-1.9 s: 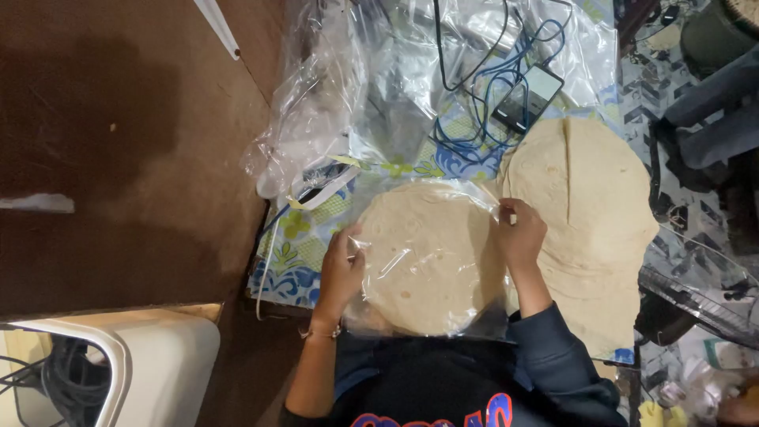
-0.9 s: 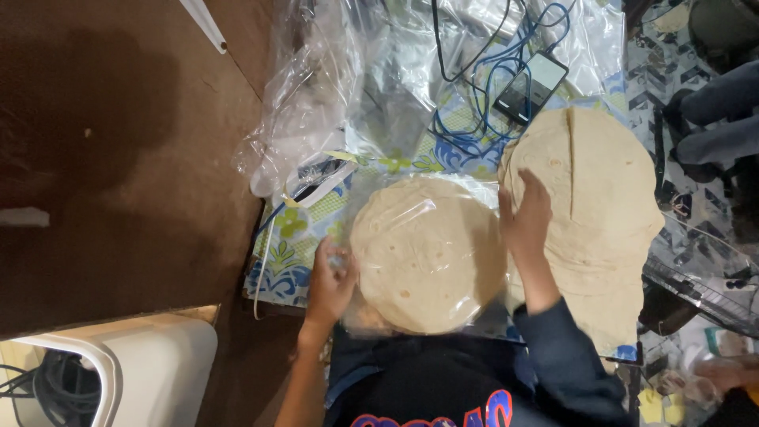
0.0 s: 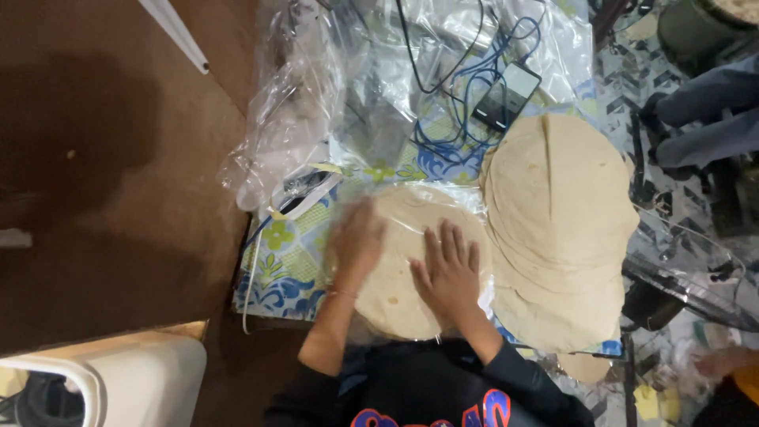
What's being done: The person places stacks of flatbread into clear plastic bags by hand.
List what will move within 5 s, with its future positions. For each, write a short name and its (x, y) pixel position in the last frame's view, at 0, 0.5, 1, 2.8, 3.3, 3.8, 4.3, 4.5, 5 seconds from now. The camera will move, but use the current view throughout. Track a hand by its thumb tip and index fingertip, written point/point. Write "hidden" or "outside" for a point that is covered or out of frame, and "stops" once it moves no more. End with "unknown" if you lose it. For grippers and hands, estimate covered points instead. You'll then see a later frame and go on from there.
round flatbread: (587, 196) (582, 199) (578, 200) (584, 349) (406, 273) (409, 268) stops
left hand: (384, 223)/(371, 198) (319, 280)/(311, 262) (319, 281)/(314, 267) (429, 343)/(416, 275) (323, 248)/(342, 243) (355, 273)/(333, 257) (351, 304)/(347, 275) (353, 303)/(350, 274) (302, 268)/(298, 261)
right hand: (415, 261)/(430, 227) (578, 184)/(617, 180) (574, 175)/(587, 168) (720, 367)/(705, 354) (463, 225)/(470, 215) (469, 250)/(482, 242) (473, 277)/(487, 271) (475, 274)/(487, 269) (398, 188)/(397, 168)

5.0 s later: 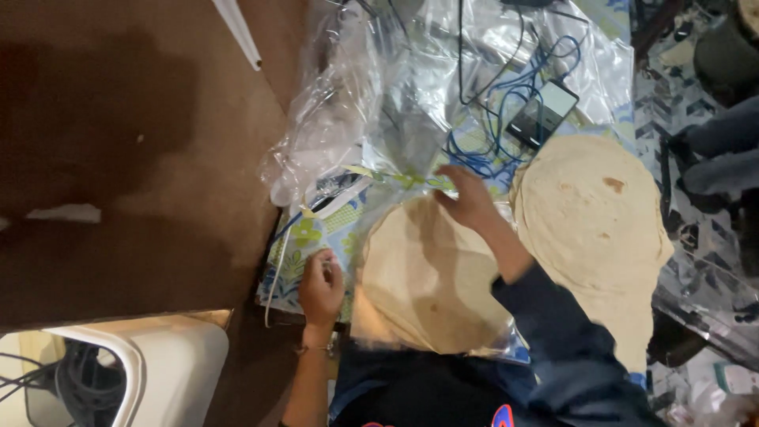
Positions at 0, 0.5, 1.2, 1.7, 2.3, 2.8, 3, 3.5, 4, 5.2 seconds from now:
clear plastic sheet: hidden (412, 110) (425, 242) (428, 259) (427, 272) (436, 266) (439, 265) stops
clear plastic sheet: hidden hidden hidden (624, 225) (424, 106) stops
left hand: (335, 259)/(331, 251) (339, 258)/(334, 250) (407, 281)/(400, 260) (358, 283)/(358, 279) (374, 289)/(368, 278) (363, 276)/(355, 257) (366, 266)/(361, 241) (367, 253)/(360, 239) (371, 240)/(363, 229) (370, 323)/(367, 313)
right hand: (436, 192)/(438, 172) (410, 154)/(414, 154) (425, 280)/(446, 276) (715, 249)/(679, 235) (426, 116)/(420, 126) (477, 219)/(490, 204) (498, 218)/(499, 213) (497, 223)/(501, 224) (518, 220)/(524, 220) (528, 311)/(527, 317)

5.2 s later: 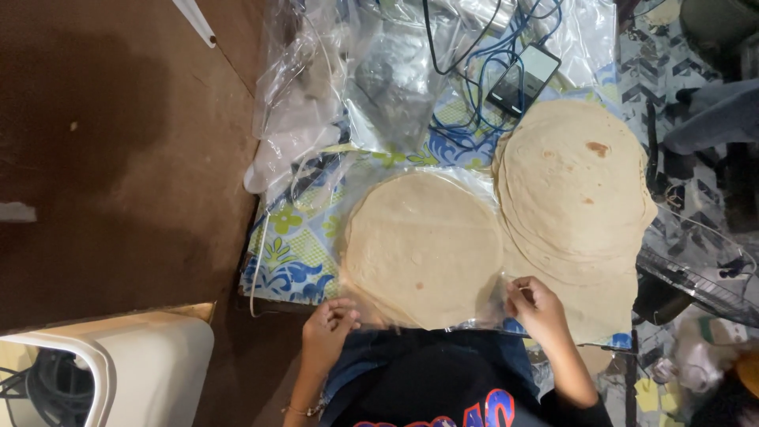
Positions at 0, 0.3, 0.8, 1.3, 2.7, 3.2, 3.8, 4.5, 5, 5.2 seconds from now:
round flatbread: (575, 174) (575, 174) (575, 174) (578, 181) hidden (423, 249) stops
clear plastic sheet: (393, 85) (393, 85) (393, 85) (393, 85) (393, 85) (393, 85) (393, 85) (386, 75) (385, 117) (403, 207)
left hand: (352, 313)/(349, 302) (348, 314)/(336, 305) (404, 223)/(383, 195) (323, 224)/(326, 215) (453, 341)/(443, 255) (367, 248)/(352, 235) (373, 269)/(365, 267) (319, 252)/(316, 254) (314, 251)/(312, 252) (326, 247)/(328, 245)
right hand: (509, 286)/(509, 292) (509, 287)/(514, 284) (437, 214)/(455, 186) (503, 168)/(520, 158) unknown

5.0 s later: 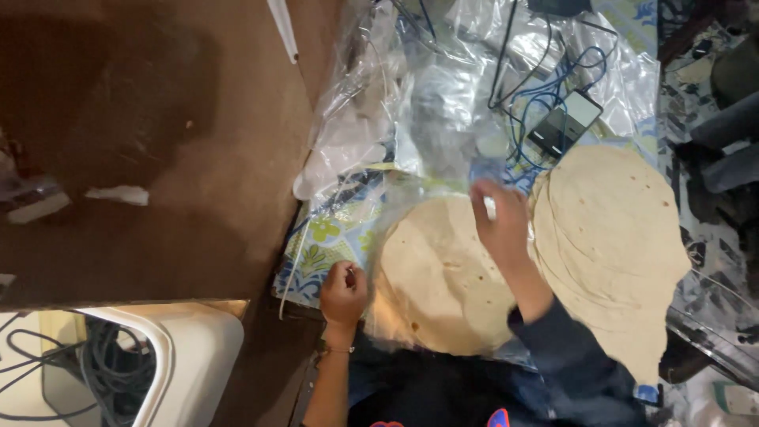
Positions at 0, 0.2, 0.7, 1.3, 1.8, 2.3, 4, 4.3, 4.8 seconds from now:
clear plastic sheet: (451, 148) (456, 236) (465, 269) (465, 273) (463, 275) (465, 273) (472, 274) stops
round flatbread: (614, 215) (614, 215) (614, 215) (614, 215) (614, 215) (614, 215) (634, 393) (531, 349) (492, 274)
left hand: (354, 265)/(351, 265) (368, 263)/(369, 261) (424, 277)/(414, 254) (408, 275)/(399, 246) (394, 314)/(392, 293) (442, 278)/(439, 260) (412, 299)/(408, 267) (405, 309)/(415, 311) (457, 320)/(456, 294)
right hand: (475, 194)/(476, 188) (477, 276)/(477, 272) (482, 326)/(480, 310) (538, 283)/(550, 283) (533, 330)/(535, 322) (509, 267)/(525, 255) (702, 420)/(692, 403) (568, 250)/(561, 250) (518, 235)/(520, 239)

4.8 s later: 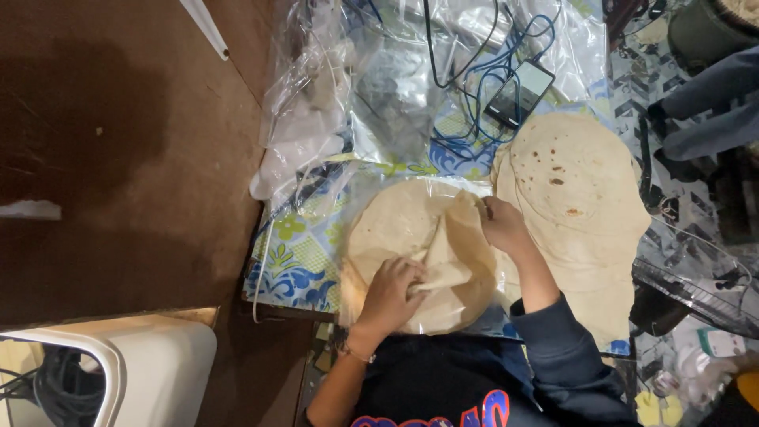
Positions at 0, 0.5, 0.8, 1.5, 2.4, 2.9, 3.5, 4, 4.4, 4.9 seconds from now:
round flatbread: (457, 249) (441, 245) (437, 243) (435, 251) (429, 254) stops
clear plastic sheet: hidden hidden hidden hidden hidden (398, 102) (441, 225) (420, 248) (414, 252) (412, 244)
left hand: (424, 298)/(420, 273) (379, 262)/(385, 265) (372, 253)/(367, 243) (390, 296)/(379, 277) (307, 258)/(299, 252) (298, 256)/(298, 256) (353, 263)/(333, 237) (358, 259)/(354, 261) (370, 269)/(341, 255) (403, 272)/(401, 269)
right hand: (477, 207)/(481, 210) (493, 225)/(492, 228) (508, 220)/(501, 220) (491, 282)/(508, 251) (448, 198)/(453, 177) (419, 121)/(420, 122) (509, 220)/(488, 205) (485, 265)/(477, 240) (479, 265)/(478, 266) (488, 279)/(507, 284)

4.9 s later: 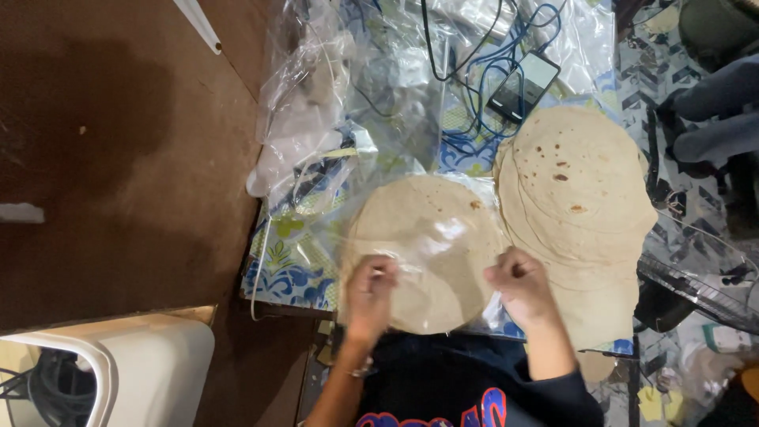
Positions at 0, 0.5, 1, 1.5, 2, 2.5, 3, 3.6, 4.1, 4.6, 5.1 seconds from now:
clear plastic sheet: (409, 243) (408, 242) (388, 274) (391, 278) (418, 243) (422, 244) (425, 249) stops
clear plastic sheet: hidden hidden (606, 202) (390, 84) (398, 96) stops
round flatbread: (579, 176) (579, 176) (579, 176) (579, 176) (579, 176) (579, 176) (579, 176) (579, 176) (579, 176) (581, 177) (627, 183)
left hand: (400, 272)/(398, 269) (423, 284)/(422, 278) (288, 273)/(297, 273) (374, 294)/(393, 291) (329, 245)/(339, 245) (341, 234)/(348, 233) (348, 246)/(343, 245) (365, 300)/(329, 269) (363, 245)/(345, 220) (327, 244)/(315, 229) (323, 244)/(314, 229)
right hand: (487, 278)/(506, 283) (453, 289)/(446, 282) (608, 223)/(603, 219) (393, 121)/(370, 80) (492, 250)/(470, 239) (518, 204)/(516, 200) (497, 229)/(503, 217) (512, 297)/(529, 265) (455, 234)/(465, 206) (515, 158)/(524, 156) (690, 195)/(675, 176)

